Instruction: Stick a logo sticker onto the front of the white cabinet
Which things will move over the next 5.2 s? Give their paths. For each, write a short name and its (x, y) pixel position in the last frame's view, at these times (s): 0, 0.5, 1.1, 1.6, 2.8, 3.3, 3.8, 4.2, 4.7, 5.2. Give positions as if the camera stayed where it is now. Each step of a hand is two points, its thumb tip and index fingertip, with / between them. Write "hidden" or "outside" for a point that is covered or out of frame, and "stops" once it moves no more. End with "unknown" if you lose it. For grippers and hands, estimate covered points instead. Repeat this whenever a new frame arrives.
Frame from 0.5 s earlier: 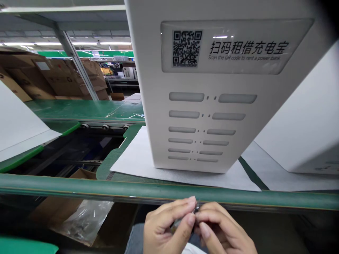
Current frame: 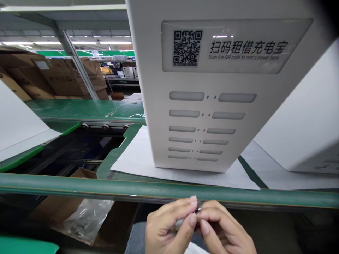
colorful logo sticker: (197, 212) (194, 219) (164, 207) (141, 198) hidden hidden outside outside (101, 178) (151, 162)
clear sticker backing: hidden hidden (172, 193) (107, 186) hidden hidden hidden hidden hidden hidden
left hand: (191, 219)/(201, 207) (191, 213)/(198, 219) (161, 179)/(163, 181) (116, 203)/(124, 188) unknown
right hand: (201, 223)/(195, 225) (202, 219)/(194, 214) unknown

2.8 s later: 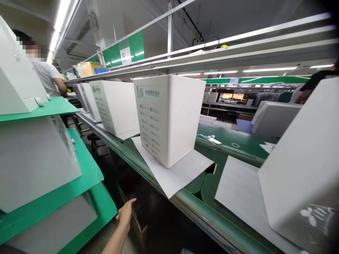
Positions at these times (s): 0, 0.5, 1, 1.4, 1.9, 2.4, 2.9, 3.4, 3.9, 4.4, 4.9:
colorful logo sticker: hidden hidden (253, 228) outside outside outside outside outside outside outside outside

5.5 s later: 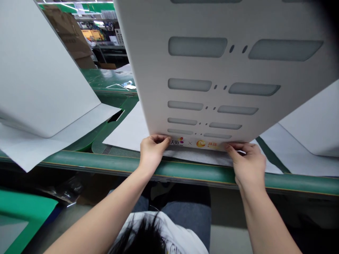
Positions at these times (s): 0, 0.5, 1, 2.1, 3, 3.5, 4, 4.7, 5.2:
left hand: (171, 138)/(169, 140) (171, 137)/(169, 140) (169, 138)/(169, 141) (166, 136)/(144, 112) (177, 140)/(152, 113) (174, 140)/(153, 112) (177, 139)/(160, 109) (176, 137)/(164, 111) (155, 137)/(147, 114)
right hand: (226, 144)/(228, 145) (225, 143)/(227, 144) (226, 143)/(228, 145) (173, 161)/(182, 159) (234, 146)/(253, 145) (213, 139)/(248, 125) (201, 140)/(248, 122) (212, 139)/(245, 124) (189, 141)/(197, 152)

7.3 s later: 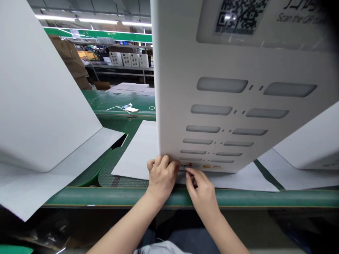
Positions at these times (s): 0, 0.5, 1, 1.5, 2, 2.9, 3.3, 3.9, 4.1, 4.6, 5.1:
clear transfer film: hidden hidden hidden hidden hidden (182, 172) (183, 175) (190, 179) (194, 179) (211, 186) (233, 204)
left hand: (176, 164)/(178, 166) (177, 164)/(176, 167) (178, 163)/(179, 166) (180, 167)/(177, 171) (168, 169)/(172, 166) (176, 175)/(185, 170) (172, 174)/(179, 168) (175, 176)/(181, 172) (175, 176)/(181, 172) (200, 190)/(207, 180) (226, 208)/(229, 187)
right hand: (189, 176)/(185, 170) (190, 171)/(187, 170) (190, 175)/(185, 174) (183, 164)/(182, 174) (184, 167)/(185, 175) (183, 170)/(184, 176) (189, 171)/(188, 175) (201, 178)/(200, 183) (207, 181)/(205, 186) (222, 192)/(221, 200) (242, 212)/(238, 218)

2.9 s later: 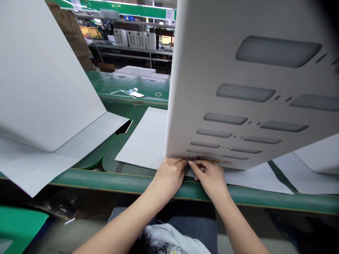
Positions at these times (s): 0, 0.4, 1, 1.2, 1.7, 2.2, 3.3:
clear transfer film: (188, 164) (190, 168) (197, 172) (201, 173) (220, 181) (241, 202) outside
left hand: (181, 166)/(192, 162) (177, 165)/(185, 160) (180, 168)/(186, 164) (181, 168)/(186, 164) (207, 185)/(216, 175) (233, 204)/(239, 184) outside
right hand: (190, 162)/(190, 168) (196, 164)/(194, 167) (209, 172)/(206, 177) (214, 176)/(212, 180) (231, 189)/(228, 196) (252, 211)/(244, 216) outside

